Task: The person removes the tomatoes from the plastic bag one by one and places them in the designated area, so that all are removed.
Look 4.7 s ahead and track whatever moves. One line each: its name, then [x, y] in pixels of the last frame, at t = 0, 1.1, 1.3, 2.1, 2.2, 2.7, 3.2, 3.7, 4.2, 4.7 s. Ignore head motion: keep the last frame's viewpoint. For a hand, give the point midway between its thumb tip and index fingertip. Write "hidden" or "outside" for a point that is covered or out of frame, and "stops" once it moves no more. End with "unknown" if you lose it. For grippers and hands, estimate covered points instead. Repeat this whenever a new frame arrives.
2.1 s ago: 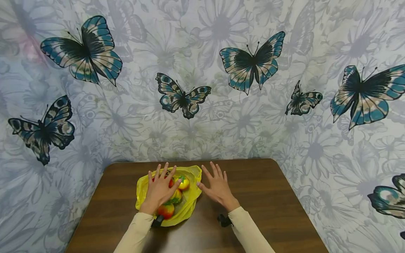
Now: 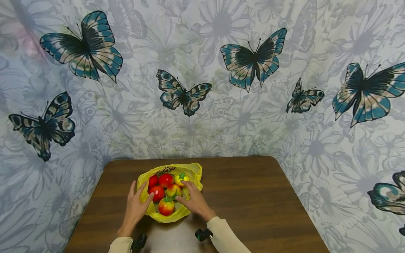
yellow-red tomato with green stem: [174, 192] [174, 192] [174, 192] [175, 191] [175, 191] [177, 190] [179, 190] [182, 188] [184, 188] [186, 190]
left hand: [148, 189] [144, 195] [143, 195] stops

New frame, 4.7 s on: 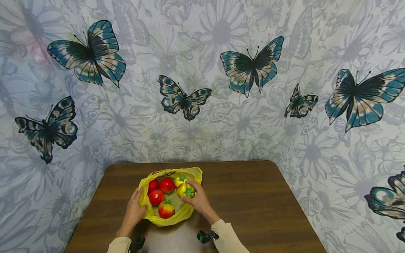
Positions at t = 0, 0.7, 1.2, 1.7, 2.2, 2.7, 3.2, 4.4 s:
yellow-red tomato with green stem: [185, 191] [192, 188] [202, 185] [211, 184] [217, 182] stops
right hand: [182, 191] [190, 188] [199, 185] [209, 183] [216, 182] [218, 178] [219, 178] [224, 178]

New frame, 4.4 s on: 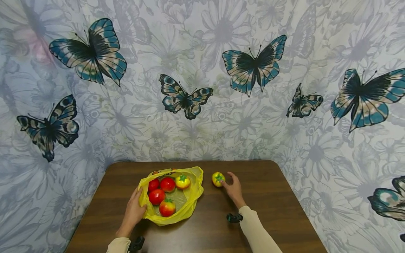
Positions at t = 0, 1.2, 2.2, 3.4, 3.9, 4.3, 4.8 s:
right hand: [225, 178] [217, 178] [219, 178] [211, 168] [199, 176] [192, 178] [186, 183]

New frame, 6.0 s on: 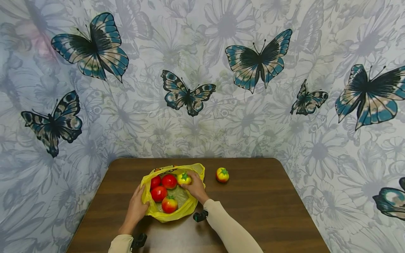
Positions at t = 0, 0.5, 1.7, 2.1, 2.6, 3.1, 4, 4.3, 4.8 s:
yellow tomato with green stem: [184, 179] [185, 181] [185, 183] [187, 183] [190, 184] [197, 183] [214, 186] [220, 187] [228, 185]
right hand: [184, 180] [184, 183] [185, 184] [187, 183] [190, 184] [198, 183] [215, 185] [220, 187] [228, 186]

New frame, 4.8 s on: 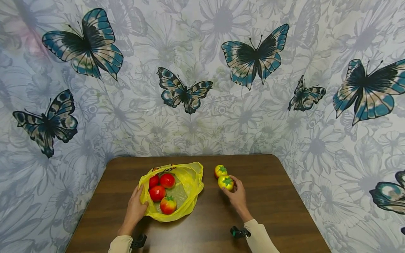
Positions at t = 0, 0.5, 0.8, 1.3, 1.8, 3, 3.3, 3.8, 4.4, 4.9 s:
yellow tomato with green stem: [226, 183] [231, 181] [234, 180] [237, 177] [236, 173] stops
right hand: [226, 183] [232, 183] [236, 181] [238, 177] [236, 174] [236, 172] [237, 172] [240, 164] [232, 163] [217, 170]

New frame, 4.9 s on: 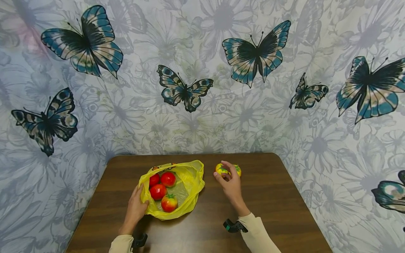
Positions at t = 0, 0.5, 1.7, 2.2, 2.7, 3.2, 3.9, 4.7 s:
red-orange tomato with green stem: [169, 203] [169, 203] [169, 203] [169, 203] [169, 203] [168, 204] [171, 199] [178, 195]
right hand: [218, 169] [200, 180] [176, 192] [170, 195] [168, 198] [166, 201] [169, 198] [176, 195]

